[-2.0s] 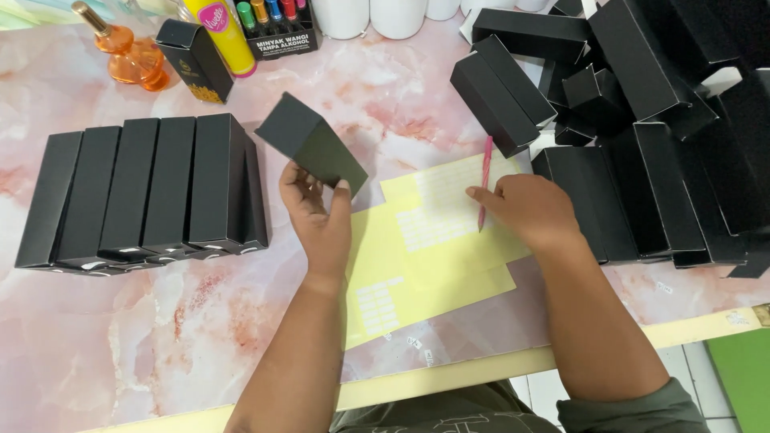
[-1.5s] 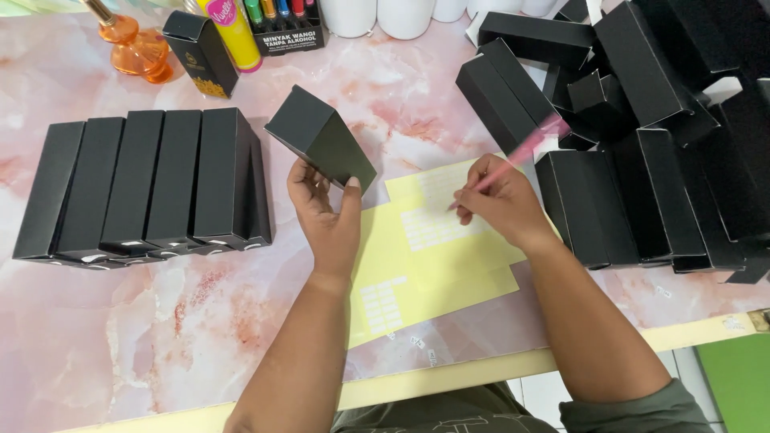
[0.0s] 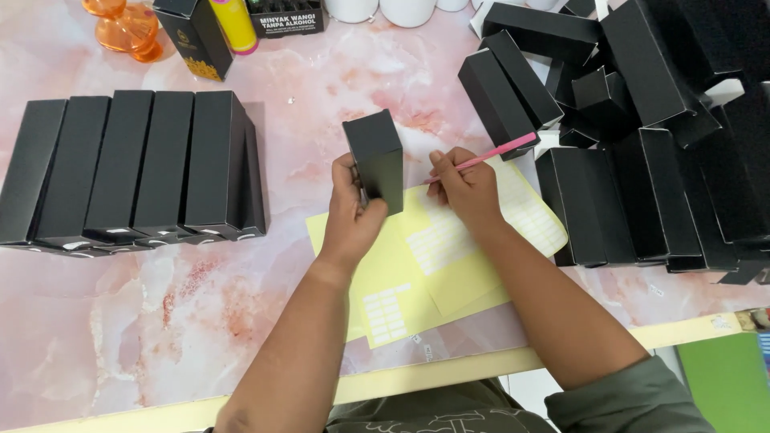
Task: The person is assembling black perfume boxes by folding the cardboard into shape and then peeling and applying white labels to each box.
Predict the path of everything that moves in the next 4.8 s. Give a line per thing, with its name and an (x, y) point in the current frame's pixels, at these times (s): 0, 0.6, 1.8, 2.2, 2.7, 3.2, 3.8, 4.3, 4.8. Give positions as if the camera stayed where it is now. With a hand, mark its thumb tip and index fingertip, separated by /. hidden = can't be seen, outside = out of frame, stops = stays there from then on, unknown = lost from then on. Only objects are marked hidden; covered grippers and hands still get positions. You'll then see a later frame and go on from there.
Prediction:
black perfume box: (375, 160) (389, 166) (392, 167) (390, 169) (390, 168) (390, 168) (392, 168) (391, 168) (336, 145)
pink pen: (481, 159) (470, 163) (472, 163) (472, 163) (477, 159) (476, 160) (474, 160) (475, 158) (459, 147)
left hand: (374, 210)/(369, 165) (382, 212)/(374, 174) (382, 212)/(375, 175) (382, 213)/(375, 177) (382, 214)/(375, 176) (382, 213)/(375, 176) (383, 213)/(377, 176) (383, 213)/(377, 177) (367, 203)/(342, 160)
right hand: (434, 152)/(432, 175) (423, 166)/(431, 188) (421, 167)/(432, 189) (421, 167)/(431, 188) (426, 161)/(435, 184) (426, 163)/(434, 186) (426, 162)/(435, 186) (426, 162)/(436, 186) (457, 172)/(473, 161)

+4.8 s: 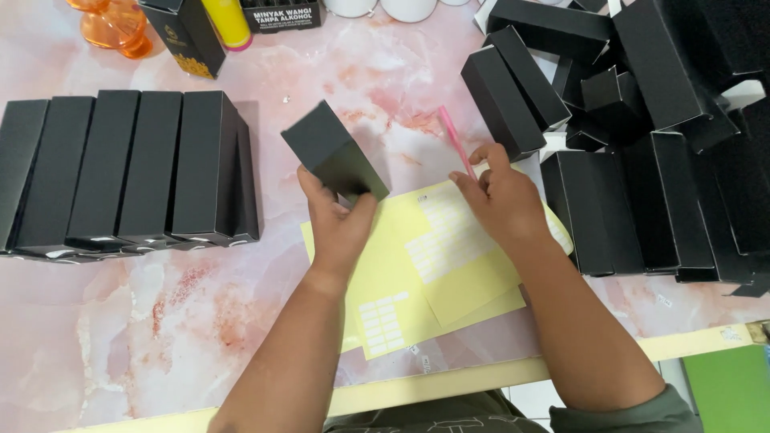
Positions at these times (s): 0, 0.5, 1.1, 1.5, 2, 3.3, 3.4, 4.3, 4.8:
black perfume box: (333, 152) (340, 150) (349, 152) (350, 153) (358, 158) (374, 180) (374, 180) (374, 180) (372, 188)
pink pen: (462, 153) (482, 180) stops
small white label: (423, 198) (423, 198) hidden hidden hidden (420, 219) (421, 221) (419, 226) (414, 217)
left hand: (366, 211)/(339, 167) (367, 208)/(338, 165) (373, 208)/(345, 164) (374, 207)/(345, 161) (384, 196)/(314, 149) (416, 227)/(406, 188) (417, 227)/(411, 188) (407, 224)/(397, 189) (403, 213)/(325, 148)
right hand: (459, 179)/(476, 167) (436, 202)/(432, 184) (425, 199)/(418, 183) (424, 200)/(418, 184) (423, 205)/(414, 184) (433, 216)/(436, 200) (429, 219)/(430, 205) (427, 226)/(426, 228) (421, 216)/(423, 214)

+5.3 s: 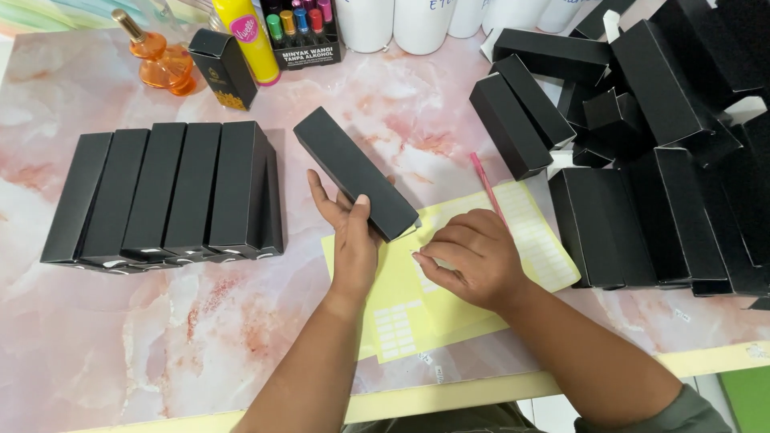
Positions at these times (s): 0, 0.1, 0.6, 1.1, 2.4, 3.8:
black perfume box: (356, 173) (363, 174) (366, 182) (380, 184) (368, 180) (417, 191)
small white label: (417, 253) (420, 251) (430, 241) (427, 234) hidden hidden
left hand: (364, 203)/(309, 180) (370, 206)/(314, 181) (371, 209)/(329, 180) (380, 207)/(355, 176) (373, 203)/(345, 177) (395, 263)/(353, 234)
right hand: (420, 249)/(424, 251) (420, 249)/(422, 247) (428, 246)/(439, 247) (430, 232)/(442, 226) (430, 234)/(448, 223) (447, 171)/(467, 142)

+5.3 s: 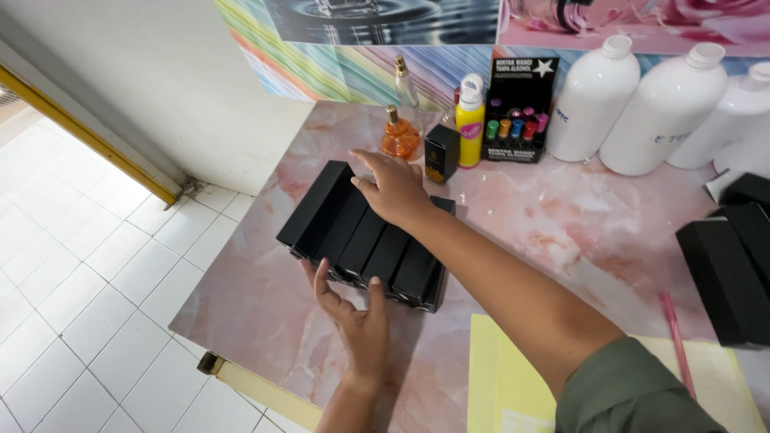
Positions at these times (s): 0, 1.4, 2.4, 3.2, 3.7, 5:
black perfume box: outside outside outside (650, 334) (636, 341) (618, 344)
left hand: (373, 283)/(327, 262) (650, 327)/(660, 301) outside (530, 291)/(553, 270) (551, 311)/(579, 285) (601, 360)/(598, 340)
right hand: (355, 178)/(351, 152) (688, 377)/(703, 331) outside (715, 337)/(722, 339) (701, 352)/(712, 357) (629, 362)/(638, 352)

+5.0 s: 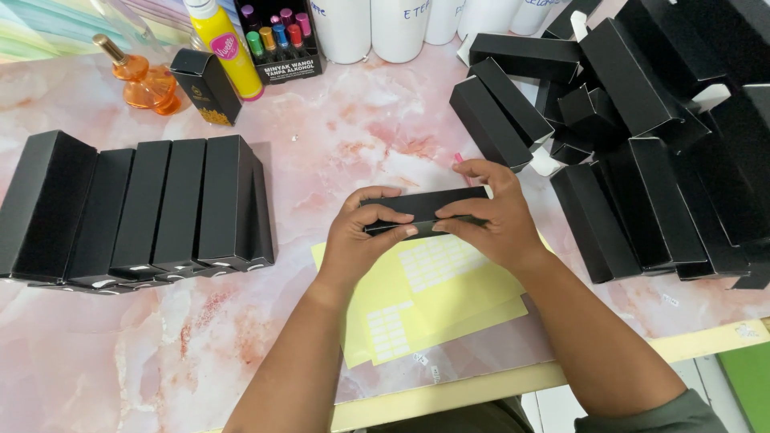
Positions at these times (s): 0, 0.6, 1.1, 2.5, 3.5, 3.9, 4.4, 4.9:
black perfume box: (426, 213) (458, 220) (420, 203) (426, 207) (440, 210) (447, 209) (425, 208) (422, 206)
left hand: (416, 233)/(408, 217) (435, 245)/(378, 171) (412, 228)/(387, 187) (408, 228)/(401, 214) (420, 236)/(381, 168) (422, 241)/(373, 165) (395, 226)/(352, 160) (403, 222)/(393, 210)
right hand: (437, 224)/(439, 212) (405, 239)/(402, 240) (454, 207)/(454, 202) (440, 215)/(440, 206) (417, 223)/(419, 229) (399, 234)/(396, 235) (476, 180)/(458, 173) (439, 215)/(441, 198)

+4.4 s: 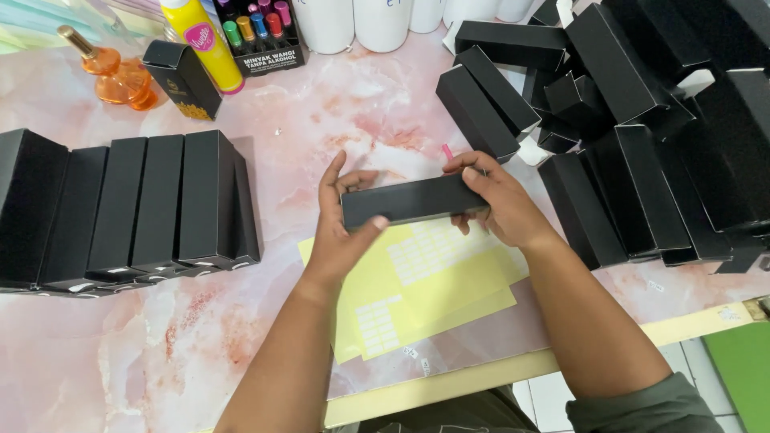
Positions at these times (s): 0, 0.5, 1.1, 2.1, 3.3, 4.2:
black perfume box: (415, 201) (412, 199) (416, 201) (430, 206) (419, 200) (423, 206)
left hand: (384, 220)/(339, 153) (393, 216)/(383, 204) (404, 225)/(384, 174) (408, 234)/(371, 157) (401, 228)/(357, 153) (407, 233)/(375, 165)
right hand: (466, 172)/(448, 165) (429, 208)/(431, 191) (419, 208)/(419, 205) (402, 223)/(403, 223) (471, 176)/(462, 159) (426, 208)/(433, 207)

